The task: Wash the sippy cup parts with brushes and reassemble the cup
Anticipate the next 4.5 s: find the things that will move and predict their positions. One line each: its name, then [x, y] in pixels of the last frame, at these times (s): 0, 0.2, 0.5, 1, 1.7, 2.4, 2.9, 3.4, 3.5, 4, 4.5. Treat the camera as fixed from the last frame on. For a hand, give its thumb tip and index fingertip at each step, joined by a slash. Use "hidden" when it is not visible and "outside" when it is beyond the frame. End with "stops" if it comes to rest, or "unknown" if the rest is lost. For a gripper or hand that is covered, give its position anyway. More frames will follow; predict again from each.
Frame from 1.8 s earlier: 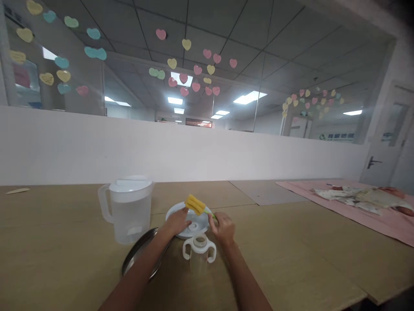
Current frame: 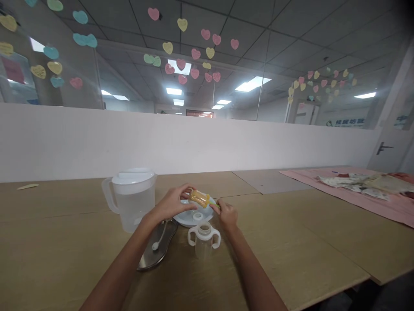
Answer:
yellow sponge brush with green handle: [204, 200] [206, 198] [210, 199] [209, 200] [212, 205] [208, 196] [209, 193] [210, 192] [210, 192] [208, 194] [210, 197]
clear dome cap: [195, 197] [199, 193] [201, 195] [200, 195] [201, 199] [172, 192] [159, 225] [153, 229] stops
clear silicone spout: hidden hidden hidden hidden hidden [195, 209] [195, 209] [195, 209] [194, 209] [188, 189] [190, 188]
left hand: [198, 208]/[198, 191] [203, 202]/[205, 186] [203, 204]/[205, 189] [203, 204]/[206, 187] [205, 211]/[209, 191] [176, 198]/[178, 184] [170, 220]/[171, 214] [194, 215]/[199, 211] [193, 217]/[195, 215] [189, 198]/[189, 187] [197, 196]/[192, 184]

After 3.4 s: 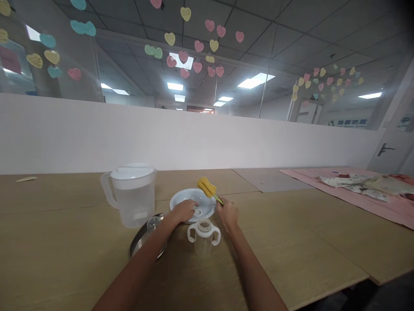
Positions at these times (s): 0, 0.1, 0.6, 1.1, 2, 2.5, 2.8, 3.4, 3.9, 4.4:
clear silicone spout: [195, 206] [193, 205] [187, 185] [190, 184] [189, 181] [163, 216] [168, 226] stops
white screw collar ring: [199, 213] [199, 213] [199, 213] [199, 213] [199, 213] [199, 213] [199, 213] [199, 213] [194, 211] [198, 186]
left hand: [193, 211]/[199, 208] [192, 213]/[194, 211] [189, 194]/[189, 183] [197, 192]/[192, 180] [190, 176]/[186, 178] [163, 221]/[169, 208] [167, 222]/[176, 210] [190, 208]/[194, 205] [193, 216]/[194, 213] [196, 182]/[199, 179]

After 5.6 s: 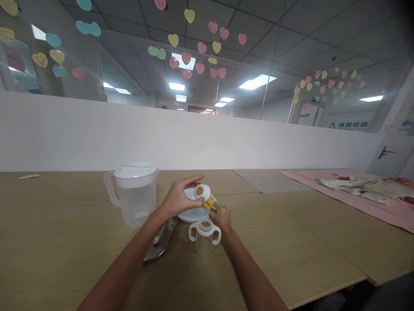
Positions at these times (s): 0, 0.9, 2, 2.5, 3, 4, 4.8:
white screw collar ring: [202, 192] [205, 199] [206, 205] [207, 201] [207, 200] [198, 191] [191, 196]
left hand: [202, 200]/[206, 177] [203, 206]/[212, 186] [201, 213]/[210, 186] [201, 209]/[211, 181] [199, 209]/[210, 179] [195, 202]/[204, 173] [195, 201]/[203, 175]
right hand: [215, 207]/[212, 209] [219, 206]/[214, 206] [220, 204]/[216, 210] [218, 207]/[215, 209] [218, 204]/[215, 209] [224, 207]/[220, 207] [221, 206]/[217, 202]

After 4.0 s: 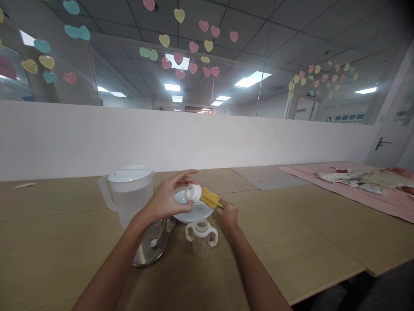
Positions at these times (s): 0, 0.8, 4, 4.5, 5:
yellow sponge brush with green handle: [211, 199] [208, 201] [212, 189] stops
white screw collar ring: [193, 193] [187, 198] [168, 223] [168, 227] [168, 227]
left hand: [190, 203]/[198, 174] [191, 202]/[198, 176] [175, 231]/[172, 238] [156, 243]/[158, 240] unknown
right hand: [222, 206]/[218, 206] [219, 205]/[215, 202] [222, 201]/[222, 198] stops

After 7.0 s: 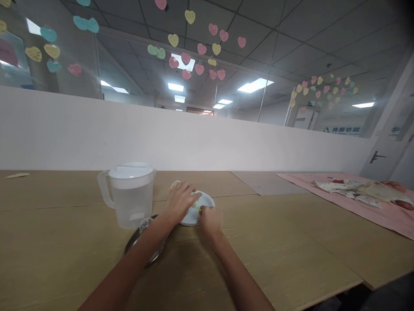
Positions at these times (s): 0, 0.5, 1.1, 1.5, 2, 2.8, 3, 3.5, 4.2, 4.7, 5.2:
yellow sponge brush with green handle: [197, 206] [200, 204] [194, 205] [197, 203] [199, 202] [200, 201] [212, 191] [220, 213] hidden hidden hidden
clear sippy cup with white handles: [181, 194] [183, 195] [176, 195] [180, 195] [182, 193] [174, 191] [167, 190] [188, 189] [207, 238] stops
weighted white straw: hidden hidden hidden hidden hidden hidden hidden hidden hidden [147, 247] [157, 229]
left hand: [188, 199]/[200, 197] [191, 202]/[202, 199] [184, 200]/[196, 198] [189, 200]/[200, 199] [189, 198]/[201, 197] [182, 193]/[189, 192] [179, 193]/[184, 193] [195, 195]/[189, 169] [207, 228]/[207, 211] [161, 231]/[159, 230] unknown
right hand: [206, 211]/[205, 213] [208, 210]/[206, 212] [196, 207]/[200, 211] [198, 205]/[200, 210] [201, 203]/[199, 207] [214, 207]/[219, 211] [222, 203]/[225, 207] [224, 216]/[226, 216] [219, 203]/[218, 212] [214, 207]/[216, 215] [214, 207]/[216, 215]

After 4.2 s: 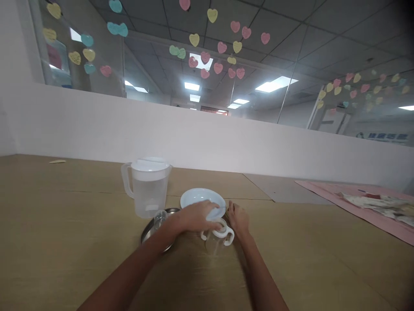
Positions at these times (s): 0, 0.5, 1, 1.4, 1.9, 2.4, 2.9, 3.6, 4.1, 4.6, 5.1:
weighted white straw: hidden [159, 236] [170, 220] [179, 206] [201, 198] [208, 194] [208, 197] [209, 199] [209, 197] [213, 196] [186, 189]
thin wire straw brush: [206, 206] [206, 206] [206, 206] [211, 204] [224, 195] [224, 198] [223, 200] [224, 201] [222, 200] [221, 198] [217, 195]
left hand: [219, 226]/[218, 209] [173, 223]/[171, 222] unknown
right hand: [231, 203]/[229, 212] [225, 206]/[226, 215] [225, 206]/[226, 215] [227, 200]/[226, 208] [251, 194]/[245, 198] [256, 197]/[249, 202] [254, 196]/[246, 202] [254, 197]/[247, 202] [246, 194]/[241, 200] [238, 193]/[235, 198] [230, 195]/[226, 197]

